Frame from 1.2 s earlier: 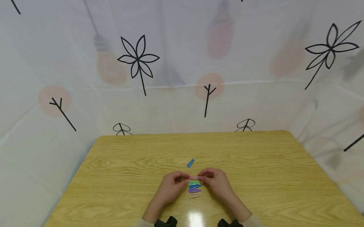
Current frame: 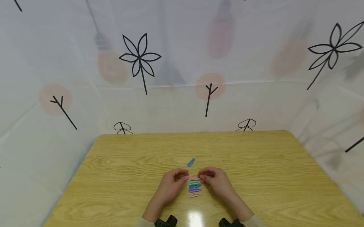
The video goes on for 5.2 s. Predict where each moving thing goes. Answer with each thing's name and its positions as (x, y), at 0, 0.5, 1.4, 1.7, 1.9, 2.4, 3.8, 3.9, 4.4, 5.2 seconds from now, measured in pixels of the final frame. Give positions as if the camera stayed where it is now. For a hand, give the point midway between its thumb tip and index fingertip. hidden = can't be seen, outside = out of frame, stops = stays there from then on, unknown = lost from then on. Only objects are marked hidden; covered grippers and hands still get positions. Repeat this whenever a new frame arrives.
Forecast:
blue hair clip: (191, 163) (191, 163) (191, 163) (191, 163) (191, 162) (191, 164) (191, 169) (191, 169) (192, 173) (193, 172)
left hand: (194, 175) (192, 171) (194, 166) (196, 165) (196, 165) (197, 165) (197, 170) stops
right hand: (205, 176) (205, 174) (203, 166) (200, 164) (199, 164) (198, 165) (200, 170) stops

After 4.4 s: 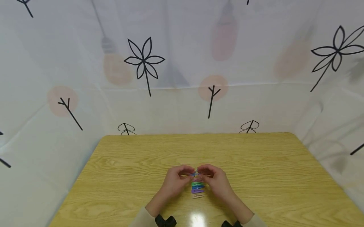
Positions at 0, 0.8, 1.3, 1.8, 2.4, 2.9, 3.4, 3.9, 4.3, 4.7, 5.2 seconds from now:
right hand: (203, 174) (204, 174) (206, 174) (205, 173) (207, 172) (209, 173) (209, 176) (210, 177) (211, 178) (209, 175) (207, 176)

